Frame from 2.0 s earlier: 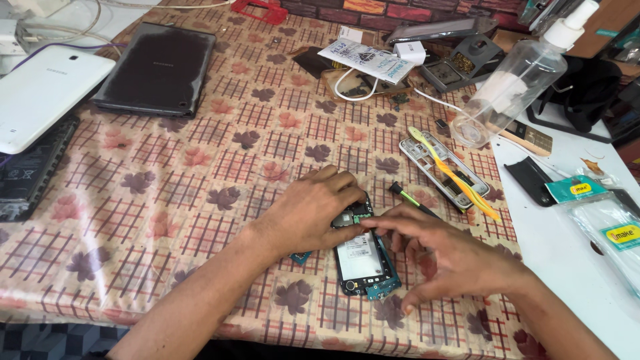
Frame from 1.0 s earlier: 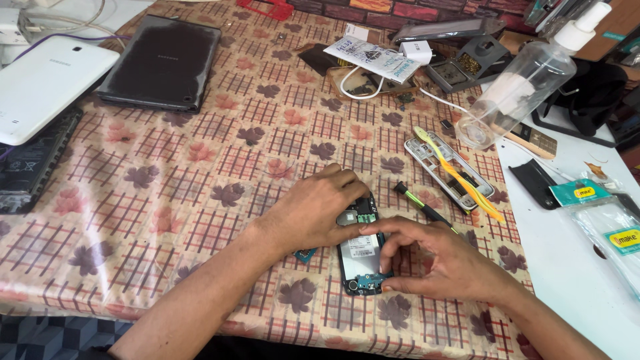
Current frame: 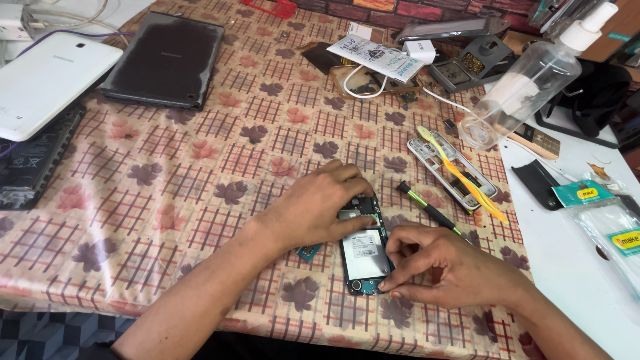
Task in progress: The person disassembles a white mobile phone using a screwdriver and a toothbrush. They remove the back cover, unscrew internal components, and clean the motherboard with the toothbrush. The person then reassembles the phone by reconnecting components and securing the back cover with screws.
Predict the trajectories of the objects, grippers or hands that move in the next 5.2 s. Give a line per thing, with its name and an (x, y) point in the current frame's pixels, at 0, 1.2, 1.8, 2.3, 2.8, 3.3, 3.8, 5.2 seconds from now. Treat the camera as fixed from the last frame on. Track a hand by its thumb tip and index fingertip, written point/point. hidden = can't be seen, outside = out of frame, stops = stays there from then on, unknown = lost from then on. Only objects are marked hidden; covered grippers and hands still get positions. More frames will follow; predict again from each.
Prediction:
blue motherboard with metal shields: (309, 252) (299, 246) (303, 244) (354, 216) (362, 213) (358, 210) (358, 211) (362, 215)
left hand: (370, 228)/(364, 195) (310, 248)/(309, 234) (299, 265)/(320, 227) (363, 211)/(377, 190) (370, 209)/(381, 191) (367, 216)/(374, 189) (369, 206)/(375, 192) (345, 246)/(366, 195)
right hand: (398, 300)/(384, 288) (405, 241)/(390, 236) (407, 239)/(392, 230) (407, 226)/(393, 204) (402, 228)/(393, 190) (400, 230)/(382, 214) (406, 232)/(382, 218) (402, 230)/(381, 211)

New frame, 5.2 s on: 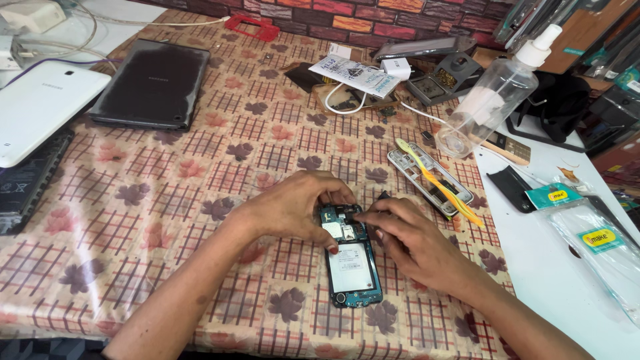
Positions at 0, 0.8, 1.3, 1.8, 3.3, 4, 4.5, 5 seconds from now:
opened smartphone body: (350, 257) (355, 258) (353, 258) (354, 259) (353, 259) (378, 221) (392, 216) (388, 184)
white phone back frame: (430, 179) (430, 179) (421, 167) (434, 149) (354, 255) (379, 218) (392, 214) (388, 167)
left hand: (328, 256)/(347, 206) (340, 250)/(363, 190) (343, 256)/(352, 210) (355, 219)/(350, 203) (343, 215)/(338, 200) (346, 197)/(346, 198) (349, 211)/(356, 204) (344, 181)/(354, 176)
right hand: (382, 238)/(361, 220) (392, 242)/(361, 226) (411, 202)/(410, 181) (461, 171)/(461, 161) (382, 324)/(358, 270) (410, 223)/(399, 210) (413, 224)/(409, 212) (431, 191)/(415, 182)

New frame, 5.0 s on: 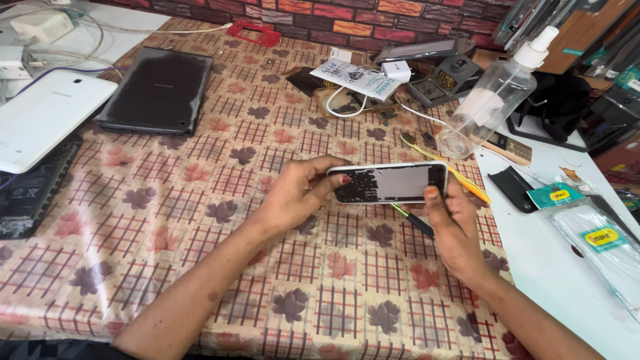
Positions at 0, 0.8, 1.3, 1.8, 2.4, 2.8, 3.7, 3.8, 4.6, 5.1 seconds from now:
opened smartphone body: (387, 184) (379, 186) (379, 195) (384, 189) (359, 216) (360, 230) stops
white phone back frame: (387, 167) (380, 174) (381, 187) (390, 177) (361, 214) (359, 228) stops
black and green screwdriver: (414, 220) (414, 220) (414, 220) (414, 220) (414, 220) (414, 220) (349, 133) (320, 125) (314, 134) (353, 149)
left hand: (344, 182)/(354, 177) (336, 179)/(343, 164) (345, 182)/(352, 175) (336, 187)/(350, 173) (317, 191)/(343, 176) (342, 212)/(351, 195) (282, 146)/(299, 140) (281, 146)/(297, 140) (298, 162)/(310, 158) (307, 189)/(320, 188)
right hand: (430, 190)/(414, 182) (408, 203)/(407, 202) (403, 206)/(403, 192) (412, 198)/(411, 186) (368, 251)/(369, 237) (371, 263)/(366, 232) (369, 152)/(380, 104) (343, 139)/(356, 89) (342, 139)/(364, 98) (367, 154)/(389, 122)

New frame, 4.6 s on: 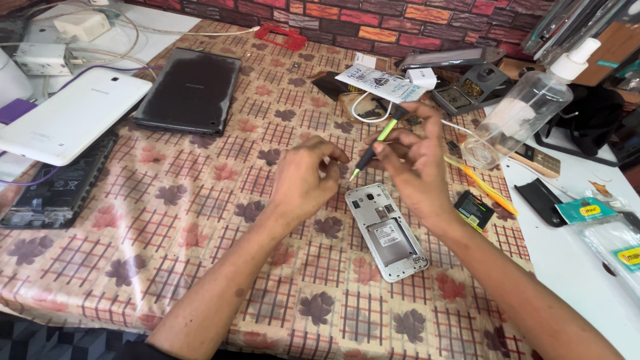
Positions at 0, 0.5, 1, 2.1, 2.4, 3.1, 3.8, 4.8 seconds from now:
opened smartphone body: (387, 233) (387, 233) (395, 247) stops
white phone back frame: (386, 231) (386, 231) (396, 245) stops
black and green screwdriver: (377, 143) (404, 158) (405, 163) (408, 166) (408, 167) (405, 169) (407, 169) (404, 181)
left hand: (330, 166)/(343, 163) (336, 194)/(349, 194) (344, 199)/(356, 199) (361, 210)/(360, 201) (360, 208)/(363, 201) (360, 213)/(362, 204) (357, 215)/(361, 206) (357, 217)/(357, 207)
right hand: (378, 146)/(402, 106) (401, 162)/(425, 130) (403, 167)/(425, 135) (412, 164)/(430, 140) (412, 165)/(431, 138) (410, 167)/(430, 139) (411, 167)/(431, 138) (413, 167)/(439, 135)

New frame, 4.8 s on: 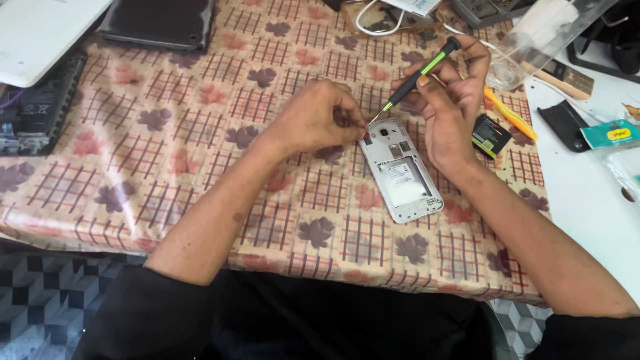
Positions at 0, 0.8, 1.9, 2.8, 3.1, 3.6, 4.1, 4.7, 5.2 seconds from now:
black and green screwdriver: (414, 79) (409, 81) (403, 79) (390, 75) (381, 77) (390, 77) (383, 79) (415, 59) (412, 63)
left hand: (357, 139)/(357, 129) (358, 139)/(358, 128) (362, 129)/(357, 122) (340, 127)/(353, 120) (324, 84)/(332, 76) (300, 122)/(305, 106) (313, 102)/(312, 99) (357, 123)/(363, 102) (355, 125)/(371, 88)
right hand: (423, 79)/(457, 38) (414, 81)/(454, 45) (399, 82)/(439, 45) (384, 81)/(419, 35) (369, 96)/(397, 38) (375, 90)/(413, 36) (375, 96)/(408, 37) (400, 69)/(456, 23) (393, 77)/(449, 29)

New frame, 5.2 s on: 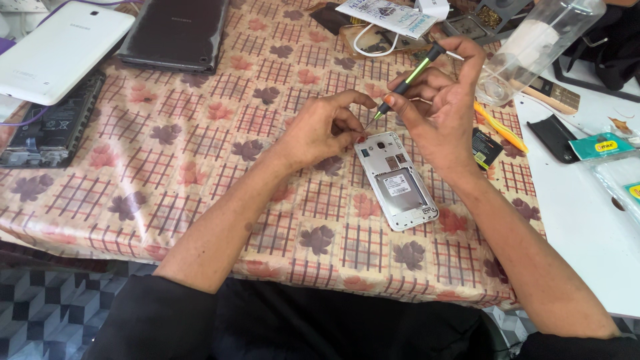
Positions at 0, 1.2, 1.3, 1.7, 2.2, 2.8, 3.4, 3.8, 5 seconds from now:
black and green screwdriver: (407, 83) (426, 72) (424, 76) (417, 85) (414, 87) (412, 88) (423, 84) (412, 85) (415, 88)
left hand: (355, 141)/(369, 106) (365, 145)/(371, 106) (363, 154)/(372, 121) (362, 157)/(369, 148) (344, 153)/(374, 155) (364, 170)/(374, 156) (370, 191)/(388, 168) (370, 158)/(364, 150) (368, 182)/(382, 143)
right hand: (390, 95)/(440, 52) (417, 82)/(463, 32) (414, 83)/(458, 33) (409, 92)/(445, 40) (408, 94)/(437, 52) (410, 90)/(436, 44) (416, 77)/(446, 43) (409, 94)/(430, 44) (397, 99)/(436, 45)

